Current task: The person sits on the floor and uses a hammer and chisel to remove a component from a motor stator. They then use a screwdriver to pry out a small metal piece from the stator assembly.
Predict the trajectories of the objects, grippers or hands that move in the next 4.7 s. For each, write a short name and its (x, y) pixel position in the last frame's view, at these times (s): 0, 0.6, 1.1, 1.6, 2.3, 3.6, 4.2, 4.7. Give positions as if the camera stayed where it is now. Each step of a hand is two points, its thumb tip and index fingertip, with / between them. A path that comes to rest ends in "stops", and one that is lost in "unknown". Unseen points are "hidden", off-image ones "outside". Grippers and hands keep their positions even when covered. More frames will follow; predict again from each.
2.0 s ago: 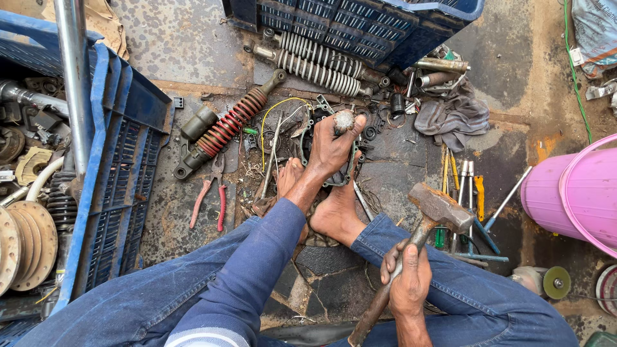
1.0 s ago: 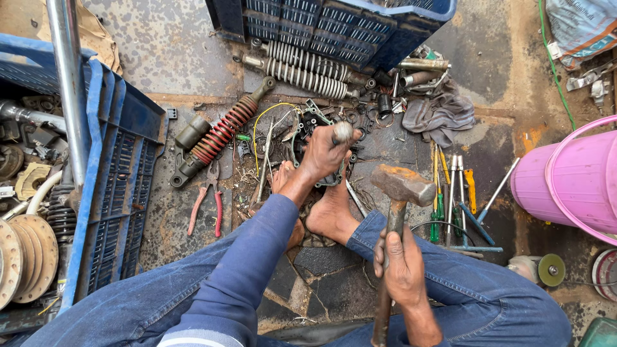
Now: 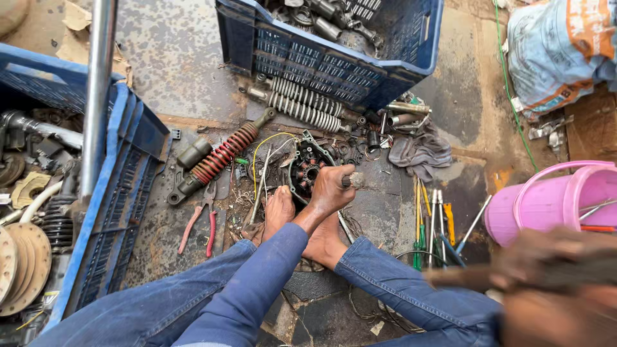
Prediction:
rusty sledge hammer: (569, 275) (556, 233) (411, 232) (400, 238) (398, 234) (391, 224) (398, 240) (390, 242)
steel chisel: (345, 180) (342, 177) (310, 154) (319, 161) (329, 173) (331, 173) (297, 158) (301, 159)
left hand: (352, 183)/(346, 180) (351, 178)/(342, 179) (332, 149)/(328, 160) (339, 153)/(327, 167) (352, 166)/(334, 180) (344, 184)/(339, 182) (323, 150)/(311, 165) (326, 160)/(308, 169)
right hand: (451, 256)/(434, 256) (537, 252)/(491, 232) (413, 246)/(397, 253) (402, 250)/(389, 257) (399, 247)/(386, 256) (394, 252)/(394, 270) (404, 253)/(384, 264) (395, 256)/(379, 268)

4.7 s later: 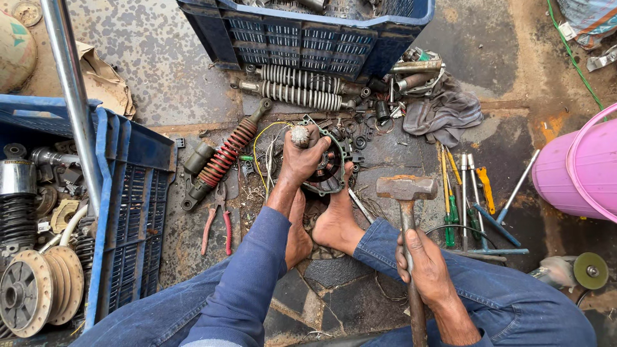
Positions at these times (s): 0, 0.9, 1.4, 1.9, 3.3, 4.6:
rusty sledge hammer: (407, 217) (398, 215) (447, 202) (507, 176) (410, 199) (414, 197)
steel chisel: (301, 142) (304, 150) (321, 160) (326, 156) (275, 130) (341, 185)
left hand: (327, 139)/(309, 151) (328, 137)/(318, 155) (338, 151)/(325, 154) (343, 158)/(330, 148) (294, 124)/(292, 133) (352, 203)/(355, 193)
right hand: (412, 231)/(398, 245) (401, 230)/(391, 242) (427, 235)/(419, 211) (426, 227)/(430, 214) (415, 213)/(403, 230) (419, 212)/(406, 228)

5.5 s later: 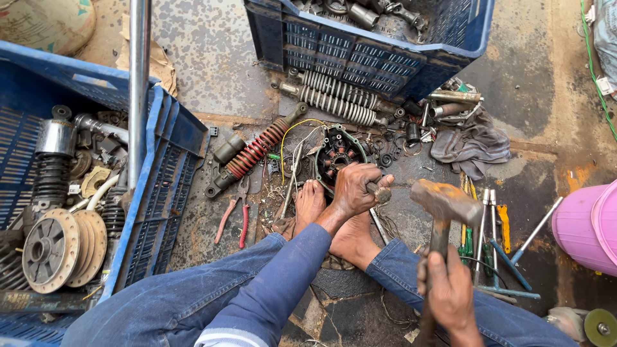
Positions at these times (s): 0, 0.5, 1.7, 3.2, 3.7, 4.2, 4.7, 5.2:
rusty sledge hammer: (441, 231) (396, 240) (479, 280) (418, 257) (426, 263) (431, 264) (432, 262) (421, 257)
steel chisel: (367, 186) (361, 184) (371, 191) (366, 184) (298, 169) stops
left hand: (393, 178)/(371, 186) (381, 187)/(371, 185) (388, 197)/(376, 191) (383, 185)/(376, 184) (324, 169)/(310, 139) (319, 169)/(306, 158) (308, 172)/(299, 164) (308, 176)/(301, 170)
right hand: (434, 252)/(423, 257) (389, 255)/(387, 261) (459, 293)/(434, 285) (414, 276)/(394, 277) (424, 281)/(401, 283) (428, 280)/(405, 283) (429, 280)/(404, 284) (419, 275)/(396, 279)

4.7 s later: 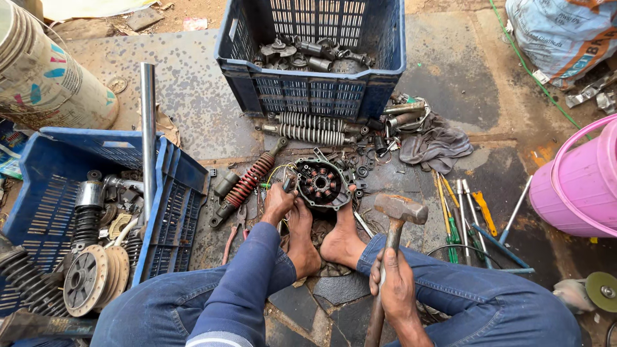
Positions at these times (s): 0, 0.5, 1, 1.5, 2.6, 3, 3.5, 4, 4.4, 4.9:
rusty sledge hammer: (394, 234) (387, 234) (394, 234) (398, 233) (411, 236) (410, 237) (409, 237) (410, 219) (390, 209) (391, 209)
steel chisel: (286, 187) (287, 190) (285, 191) (295, 161) (354, 193) (355, 192) (353, 185) (353, 184) (352, 184) (342, 182)
left hand: (296, 192)/(289, 188) (296, 195)/(290, 192) (293, 193)/(287, 188) (308, 155)/(303, 162) (360, 193)/(358, 190) (359, 192)/(359, 189) (362, 183)/(355, 184) (361, 179)/(353, 181) (360, 176)/(353, 181) (362, 187)/(360, 178)
right hand: (393, 249)/(378, 260) (386, 248)/(372, 259) (394, 246)/(378, 257) (398, 245)/(381, 255) (410, 248)/(394, 257) (410, 248)/(394, 258) (410, 248)/(394, 258) (411, 232)/(397, 242) (391, 222)/(383, 235) (394, 223)/(387, 242)

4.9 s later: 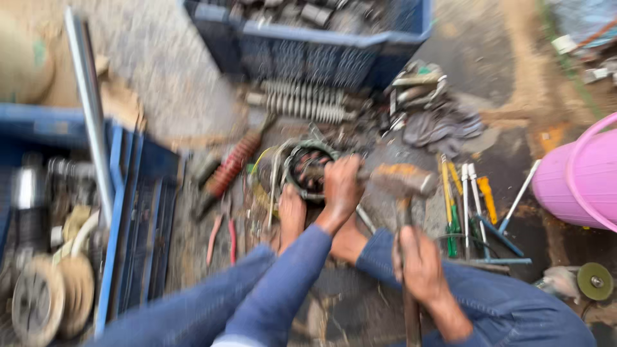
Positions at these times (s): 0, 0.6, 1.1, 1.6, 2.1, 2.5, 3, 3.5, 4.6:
rusty sledge hammer: (405, 212) (446, 215) (433, 216) (429, 215) (430, 215) (440, 215) (446, 214) (442, 212) (429, 202)
steel chisel: (345, 174) (355, 182) (279, 152) (275, 158) (296, 155) (363, 203) (361, 212) (363, 207) (361, 190)
motor stator in metal housing: (312, 169) (312, 169) (312, 169) (319, 171) (325, 179) (321, 173) stops
left hand: (368, 180)/(367, 172) (368, 183)/(369, 181) (314, 148)/(291, 132) (306, 176)/(309, 140) (332, 163)/(325, 150) (387, 202)/(370, 206) (385, 227)/(380, 216) (388, 203)/(374, 212) (392, 197)/(376, 195)
right hand: (409, 231)/(399, 248) (453, 230)/(428, 241) (439, 232)/(417, 244) (434, 231)/(413, 245) (435, 228)/(415, 242) (447, 230)/(424, 242) (453, 229)/(430, 240) (449, 226)/(428, 239) (435, 213)/(422, 228)

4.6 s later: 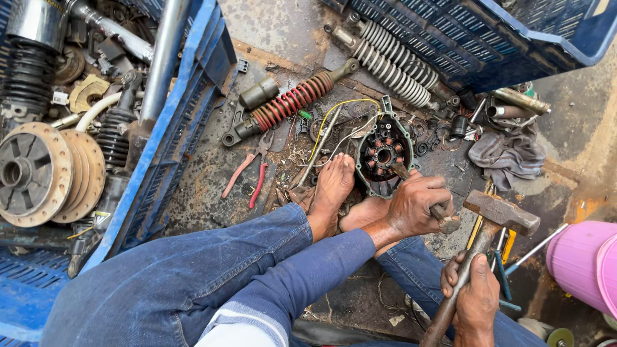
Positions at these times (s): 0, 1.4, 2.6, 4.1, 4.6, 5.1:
rusty sledge hammer: (482, 241) (567, 324) (490, 284) (494, 282) (492, 282) (492, 290)
steel chisel: (424, 198) (432, 194) (438, 193) (433, 203) (431, 199) (431, 198)
left hand: (456, 221)/(441, 212) (462, 209)/(439, 198) (477, 202)/(450, 201) (470, 227)/(445, 218) (468, 217)/(439, 214) (469, 207)/(443, 209)
right hand: (485, 255)/(458, 260) (479, 296)/(462, 283) (477, 304)/(453, 292) (487, 302)/(457, 292) (486, 300)/(456, 292) (483, 307)/(463, 295)

